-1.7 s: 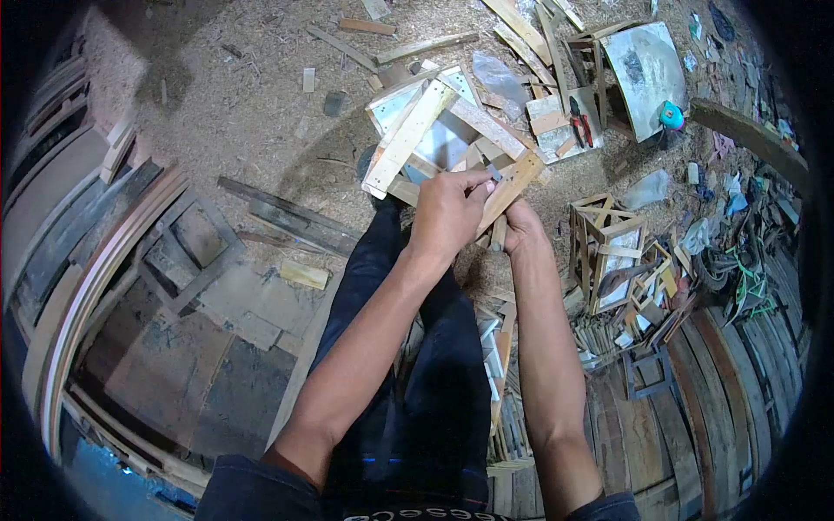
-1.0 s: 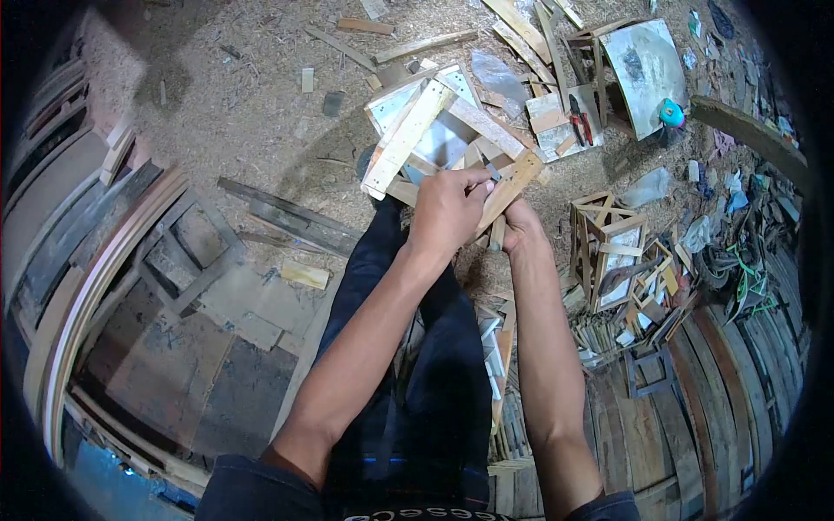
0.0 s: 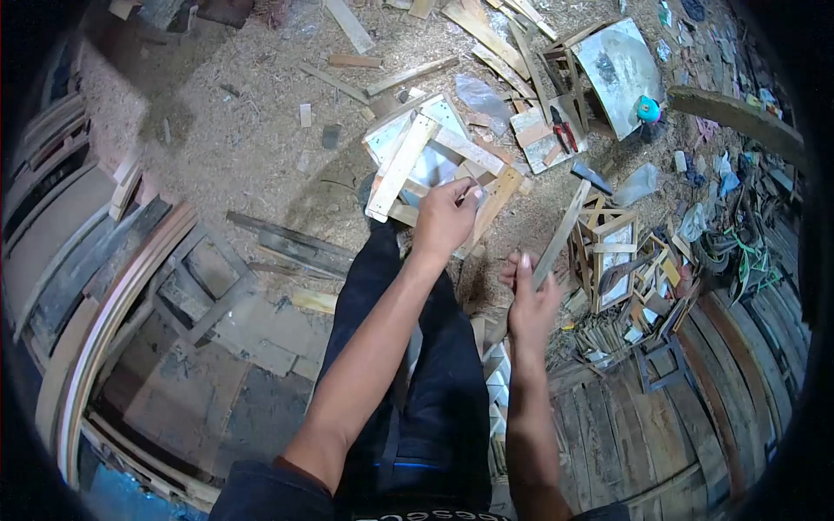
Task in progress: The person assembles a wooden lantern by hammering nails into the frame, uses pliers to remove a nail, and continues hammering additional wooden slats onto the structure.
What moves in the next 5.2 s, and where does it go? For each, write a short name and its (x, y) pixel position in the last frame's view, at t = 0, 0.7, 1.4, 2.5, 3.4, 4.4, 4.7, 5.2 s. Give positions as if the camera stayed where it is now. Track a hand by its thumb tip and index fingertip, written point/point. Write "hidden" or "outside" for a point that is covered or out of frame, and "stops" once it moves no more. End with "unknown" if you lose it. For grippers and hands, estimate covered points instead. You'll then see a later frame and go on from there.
wooden lantern frame: (443, 185) (445, 184) (449, 184) (450, 184) (451, 184) (447, 178) (453, 185) (424, 192)
hammer with wooden handle: (558, 241) (476, 275) (458, 267) (457, 269) (459, 265) (531, 190) (540, 191) (544, 210)
left hand: (478, 192)/(473, 183) (481, 190)/(478, 183) (480, 195)/(479, 188) (482, 194)/(477, 187) (483, 192)/(479, 188) (357, 146)/(364, 145) (357, 199)/(367, 209) (349, 203)/(380, 199)
right hand: (526, 258)/(521, 253) (456, 311)/(456, 310) (432, 296)/(433, 296) (428, 297)/(431, 294) (429, 293)/(431, 291) (473, 210)/(499, 216) (482, 209)/(506, 213) (492, 235)/(502, 229)

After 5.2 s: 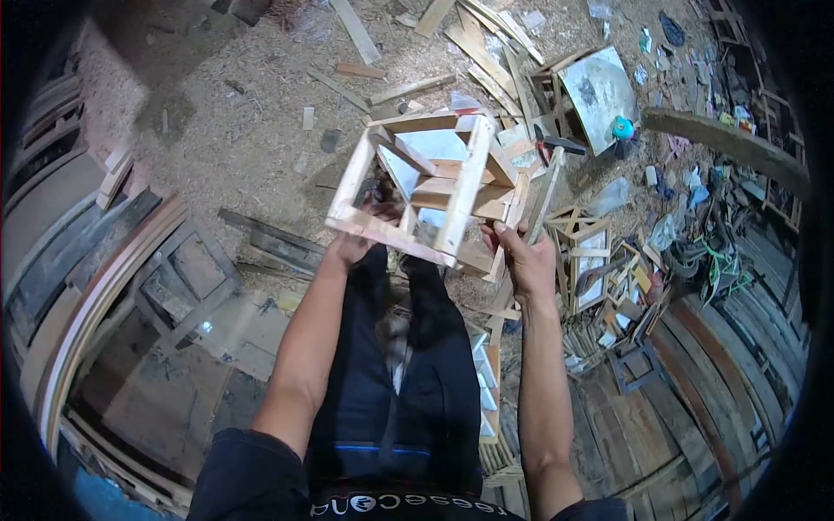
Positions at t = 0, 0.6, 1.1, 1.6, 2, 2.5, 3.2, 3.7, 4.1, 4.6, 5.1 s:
wooden lantern frame: (437, 189) (415, 222) (416, 221) (412, 222) (407, 230) (410, 222) (433, 208) (444, 183) (444, 171) (469, 176) (477, 177)
hammer with wooden handle: (543, 202) (485, 206) (483, 203) (479, 205) (474, 207) (478, 204) (473, 184) (500, 167) (514, 158) (571, 227) (481, 154)
left hand: (360, 199)/(386, 198) (357, 236)/(351, 207) (356, 230)/(353, 212) (356, 227)/(349, 209) (353, 227)/(349, 214) (354, 220)/(349, 207) (362, 193)/(352, 175) (410, 166)/(400, 150) (431, 158)/(419, 138) (443, 160)/(430, 147) (424, 149)/(434, 160)
right hand: (501, 222)/(508, 218) (463, 229)/(460, 207) (461, 219)/(455, 202) (460, 219)/(462, 215) (449, 219)/(454, 219) (455, 213)/(458, 218) (456, 195)/(449, 196) (445, 177)/(438, 172) (488, 190)/(480, 187) (545, 232)/(539, 227) (460, 175)/(460, 171)

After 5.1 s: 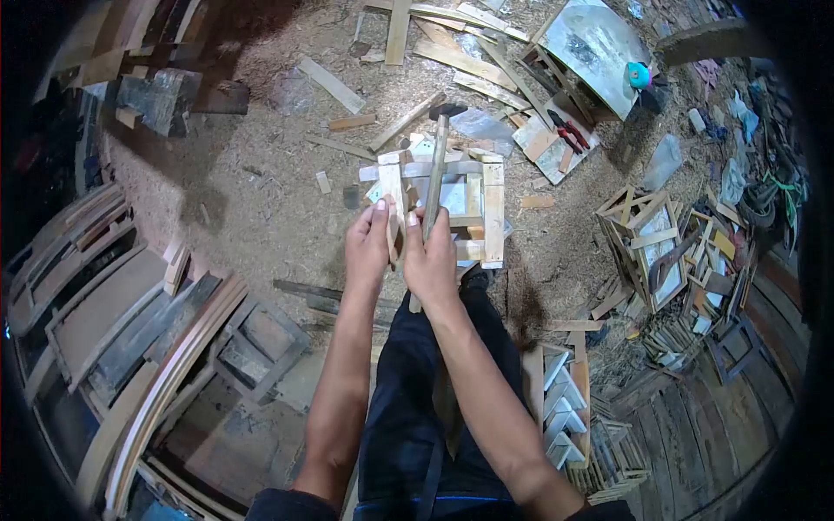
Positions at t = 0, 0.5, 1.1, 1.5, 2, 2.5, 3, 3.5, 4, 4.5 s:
hammer with wooden handle: (435, 182) (436, 180) (437, 180) (438, 179) (434, 176) (432, 177) (434, 178) (431, 270) (428, 266) (464, 244)
left hand: (376, 199)/(398, 205) (376, 203)/(395, 213) (385, 205)/(399, 214) (391, 212)/(397, 205) stops
right hand: (413, 217)/(420, 210) (413, 212)/(423, 208) (416, 210)/(424, 207) (416, 212)/(423, 209) (415, 215)/(422, 208) (412, 217)/(421, 208) (416, 217)/(423, 210) (435, 312)/(444, 303) (436, 306)/(445, 292) (449, 292)/(449, 284)

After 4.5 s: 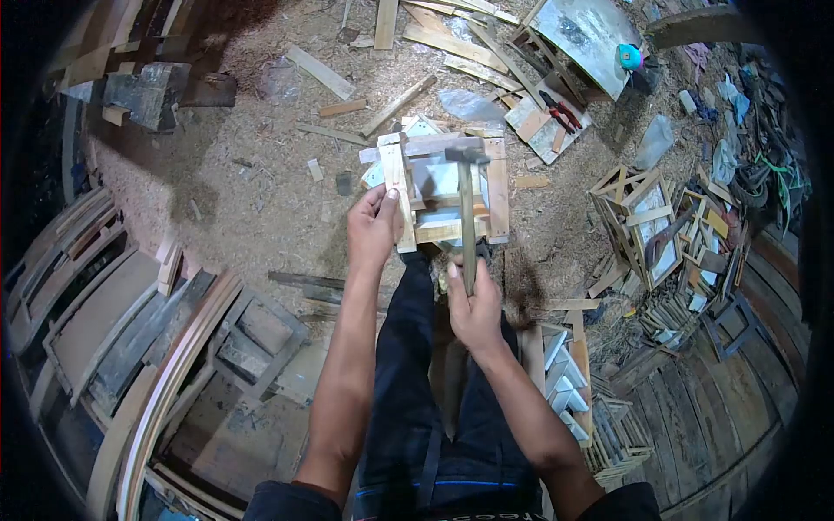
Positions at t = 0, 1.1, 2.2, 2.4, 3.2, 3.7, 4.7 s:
hammer with wooden handle: (468, 221) (434, 156) (432, 154) (431, 153) (461, 331) (450, 277) (460, 277)
left hand: (391, 190)/(396, 186) (373, 173)/(403, 186) (383, 177)/(403, 179) (382, 177)/(401, 179) (402, 140)/(403, 117) (424, 180)/(404, 154) (418, 181)/(400, 152)
right hand: (454, 270)/(454, 262) (417, 192)/(424, 184) (418, 189)/(423, 182) (419, 188)/(423, 184) (464, 340)/(446, 336) (453, 300)/(439, 289) (467, 295)/(449, 283)

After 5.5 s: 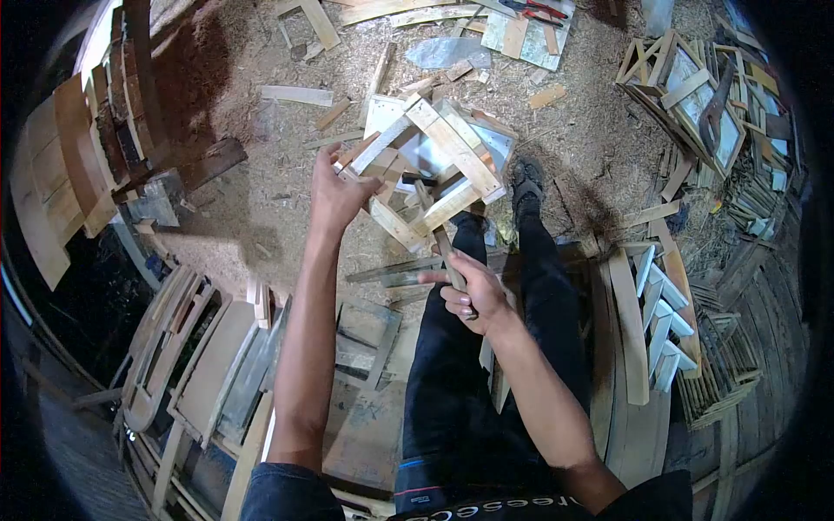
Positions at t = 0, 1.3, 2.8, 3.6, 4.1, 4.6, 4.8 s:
wooden lantern frame: (420, 169) (416, 161) (415, 160) (417, 170) (400, 176) stops
hammer with wooden handle: (443, 244) (364, 144) (360, 145) (450, 239) (453, 222) (479, 236) (465, 234)
left hand: (374, 179)/(333, 145) (363, 188)/(395, 199) (354, 185)/(396, 197) (364, 180)/(379, 170) (359, 180)/(373, 170) stops
right hand: (453, 255)/(436, 252) (378, 212)/(390, 198) (375, 204)/(389, 194) (476, 290)/(483, 276) (480, 274)/(491, 265) (477, 275)/(490, 267) (473, 277)/(485, 271)

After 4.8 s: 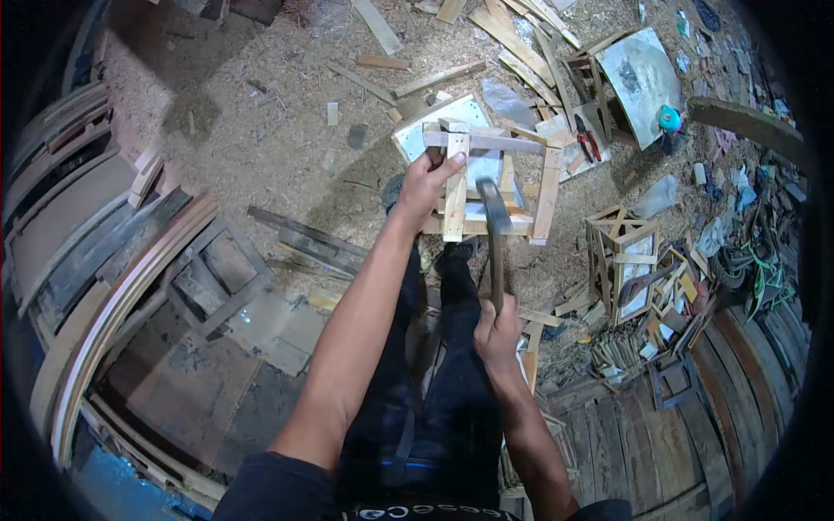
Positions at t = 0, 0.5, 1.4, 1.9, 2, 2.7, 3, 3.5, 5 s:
wooden lantern frame: (490, 180) (488, 183) (469, 184) (476, 172) (475, 172) (492, 174) (490, 175) (490, 177) (511, 194)
hammer with wooden handle: (495, 258) (535, 267) (560, 316) (510, 320) (488, 311) (479, 270) (472, 258) (480, 250) (609, 185)
left hand: (463, 155)/(462, 150) (452, 158)/(447, 163) (424, 197)/(420, 180) (434, 183)/(441, 186) (436, 181)/(446, 186) (464, 209)/(458, 185) (462, 212)/(457, 187) (464, 211)/(458, 187) (469, 171)/(463, 168)
right hand: (483, 295)/(488, 294) (506, 305)/(506, 306) (530, 337)/(520, 344) (497, 343)/(495, 347) (480, 336)/(483, 341) (464, 283)/(466, 288) (465, 282)/(447, 294) (473, 272)/(459, 289) (572, 227)/(572, 204)

